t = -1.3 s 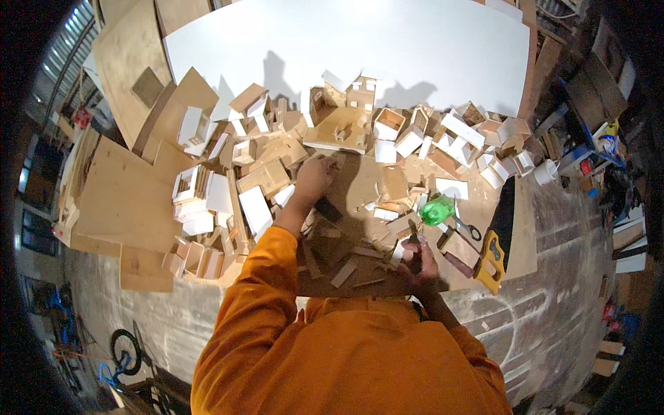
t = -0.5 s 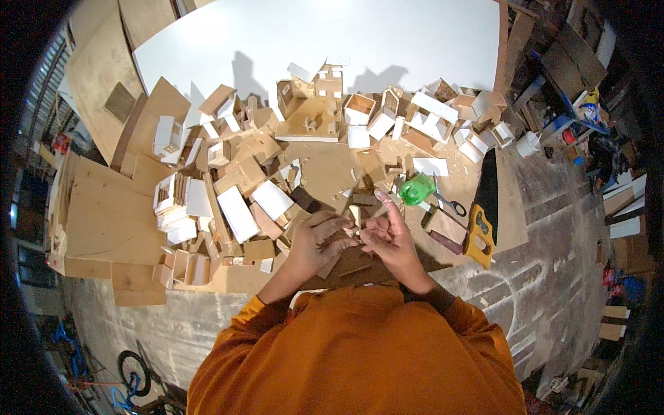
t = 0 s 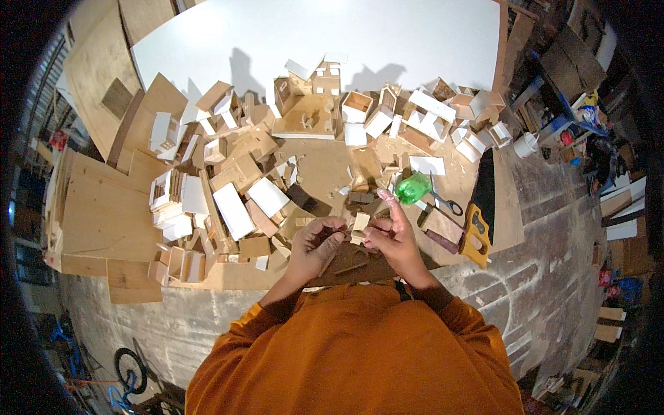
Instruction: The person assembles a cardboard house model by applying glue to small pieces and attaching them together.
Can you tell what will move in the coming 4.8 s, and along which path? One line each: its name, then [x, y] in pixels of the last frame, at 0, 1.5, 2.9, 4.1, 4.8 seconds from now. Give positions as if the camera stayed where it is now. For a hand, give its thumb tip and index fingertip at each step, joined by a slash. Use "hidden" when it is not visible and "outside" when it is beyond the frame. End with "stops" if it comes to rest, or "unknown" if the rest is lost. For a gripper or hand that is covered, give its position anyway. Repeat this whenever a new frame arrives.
miniature wooden furniture assembly: [359, 227] [356, 234] [384, 246] [372, 259] [374, 256]
green plastic glue container: [413, 188] [413, 188] [415, 187] [458, 178] [463, 183]
left hand: [343, 236]/[344, 227] [350, 233]/[353, 230] [385, 248]/[385, 245] [370, 261]/[371, 256] [373, 259]/[373, 252]
right hand: [367, 230]/[380, 193] [425, 234]/[443, 203] [425, 192]/[427, 160] [463, 196]/[460, 173] [407, 234]/[394, 204]

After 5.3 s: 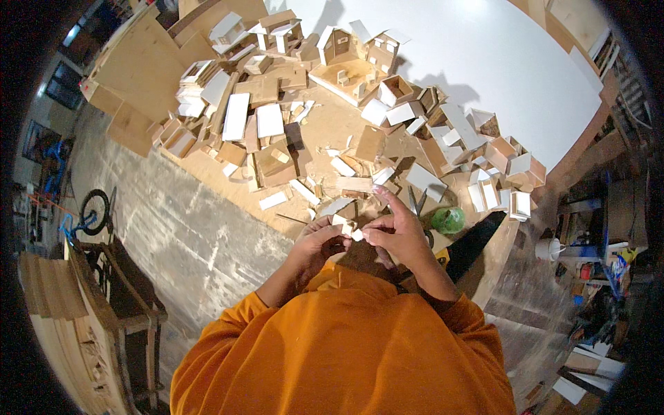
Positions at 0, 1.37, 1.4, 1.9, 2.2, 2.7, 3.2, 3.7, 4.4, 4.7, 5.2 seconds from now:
miniature wooden furniture assembly: [343, 225] [346, 230] [346, 230] [346, 228] [351, 231] [353, 233] [353, 237] [356, 236] [357, 246] [360, 249] [362, 253]
left hand: [339, 225]/[343, 224] [346, 232]/[343, 231] [346, 232]/[343, 231] [348, 230]/[345, 229] [355, 233]/[355, 232] [350, 236]/[353, 237] [349, 236]/[354, 236] [350, 236]/[355, 232] [353, 244]/[359, 234] [356, 248]/[360, 239] [358, 253]/[362, 241]
right hand: [367, 234]/[376, 192] [370, 234]/[380, 191] [370, 234]/[381, 191] [371, 231]/[383, 189] [368, 234]/[380, 193] [372, 223]/[378, 194] [367, 237]/[374, 192] [375, 240]/[385, 191] [373, 248]/[388, 193] [378, 255]/[391, 195] [381, 260]/[399, 196]

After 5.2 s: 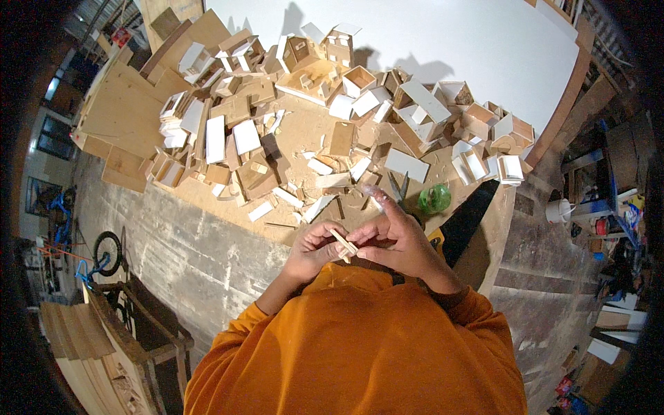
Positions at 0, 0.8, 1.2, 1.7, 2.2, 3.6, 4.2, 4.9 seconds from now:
miniature wooden furniture assembly: [343, 246] [339, 231] [339, 228] [339, 236] [331, 230] [337, 233] [342, 231] [348, 232]
small white square piece: hidden [363, 229] [349, 231] hidden hidden hidden hidden hidden
left hand: [341, 246]/[344, 235] [337, 233]/[338, 226] [338, 230]/[339, 226] [337, 238]/[343, 234] [330, 232]/[339, 228] [339, 233]/[352, 232] [338, 236]/[348, 232] [346, 234]/[354, 225]
right hand: [362, 250]/[367, 183] [371, 231]/[382, 178] [362, 230]/[371, 184] [347, 245]/[353, 195] [343, 238]/[346, 192] [347, 231]/[345, 197] [396, 213]/[409, 183] [437, 219]/[446, 195]

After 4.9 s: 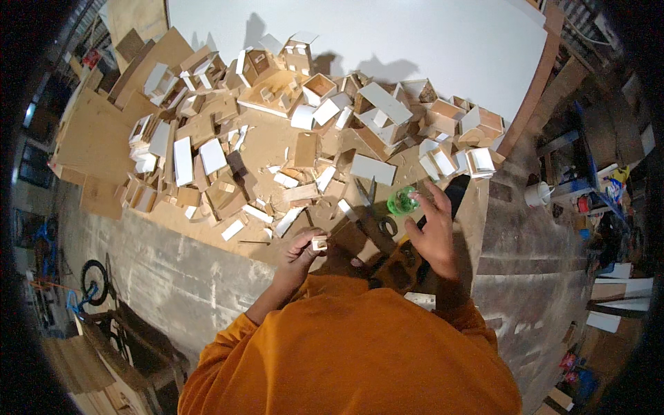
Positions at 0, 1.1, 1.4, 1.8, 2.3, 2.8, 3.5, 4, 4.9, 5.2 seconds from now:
miniature wooden furniture assembly: [320, 243] [317, 237] [320, 229] [288, 246] [295, 259] [318, 241] [312, 219] [327, 238] [278, 250] [257, 241]
green plastic glue container: [404, 201] [404, 204] [348, 232] [336, 243] [335, 244] [348, 244] [336, 233] [404, 195] stops
left hand: [317, 245]/[325, 236] [313, 245]/[324, 236] [316, 235]/[333, 224] [287, 255]/[308, 251] [302, 267]/[315, 265] [321, 254]/[336, 246] [309, 225]/[326, 220] [323, 243]/[335, 237] [276, 254]/[285, 249] [260, 249]/[265, 243]
right hand: [408, 221]/[416, 196] [403, 220]/[407, 206] [345, 255]/[344, 231] [336, 261]/[336, 229] [336, 261]/[339, 208] [341, 260]/[336, 224] [348, 252]/[357, 215] [401, 208]/[416, 174] [296, 251]/[291, 205] [262, 248]/[255, 210]

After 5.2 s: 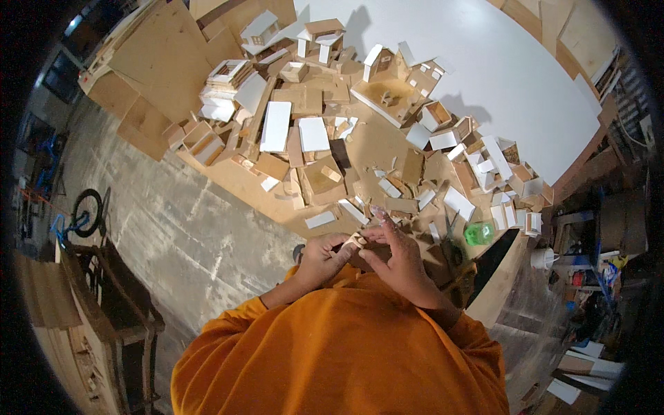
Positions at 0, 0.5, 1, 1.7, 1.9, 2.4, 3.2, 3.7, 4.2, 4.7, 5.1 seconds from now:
miniature wooden furniture assembly: [356, 241] [329, 226] [320, 225] [297, 217] [296, 212] [302, 200] [269, 191] [262, 202] [260, 210] [262, 212] [259, 216]
left hand: [351, 248]/[354, 243] [319, 229]/[324, 221] [311, 226]/[313, 219] [294, 220]/[305, 218] [294, 215]/[306, 211] [298, 204]/[310, 199] [271, 195]/[279, 197] [262, 205]/[271, 206] [260, 213]/[267, 212] [260, 216]/[268, 215] [258, 220]/[267, 219]
right hand: [365, 249]/[376, 211] [336, 232]/[346, 197] [327, 230]/[337, 219] [305, 219]/[327, 191] [305, 212]/[324, 189] [317, 205]/[333, 188] [369, 149]/[373, 126] [344, 120]/[353, 93] [334, 127]/[334, 101] [341, 136]/[338, 103] [342, 133]/[346, 104]

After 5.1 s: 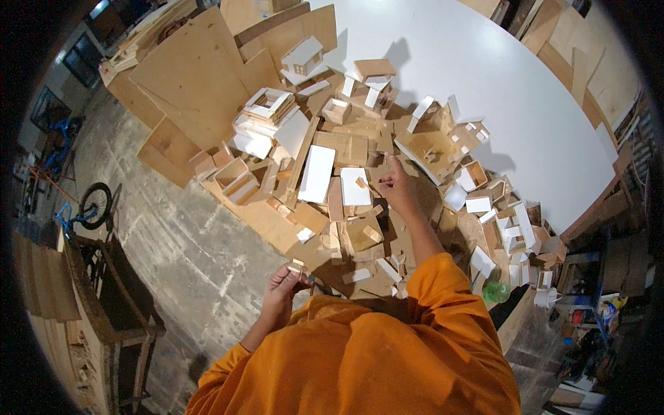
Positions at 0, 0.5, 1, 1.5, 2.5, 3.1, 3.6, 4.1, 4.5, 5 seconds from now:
miniature wooden furniture assembly: [296, 268] [304, 268] [307, 271] [309, 272] [322, 270] [320, 268] [326, 269] [339, 278] [390, 315] [424, 324]
small white rectangular piece: hidden hidden hidden hidden hidden [407, 291] [407, 290] [406, 289] [403, 323] [445, 329]
left hand: [294, 272]/[303, 271] [302, 272]/[309, 272] [305, 275]/[312, 276] [308, 277]/[314, 279] [320, 273]/[328, 275] [317, 272]/[324, 273] [323, 274]/[331, 275] [337, 283]/[343, 285] [390, 317]/[393, 319] [423, 326]/[425, 328]
right hand: [381, 183]/[387, 153] [400, 211]/[407, 181] [403, 234]/[406, 204] [404, 248]/[406, 217] [406, 246]/[421, 221] [408, 268]/[421, 237] [404, 270]/[421, 240] [413, 286]/[435, 256] [412, 321]/[430, 275] [453, 322]/[465, 287]

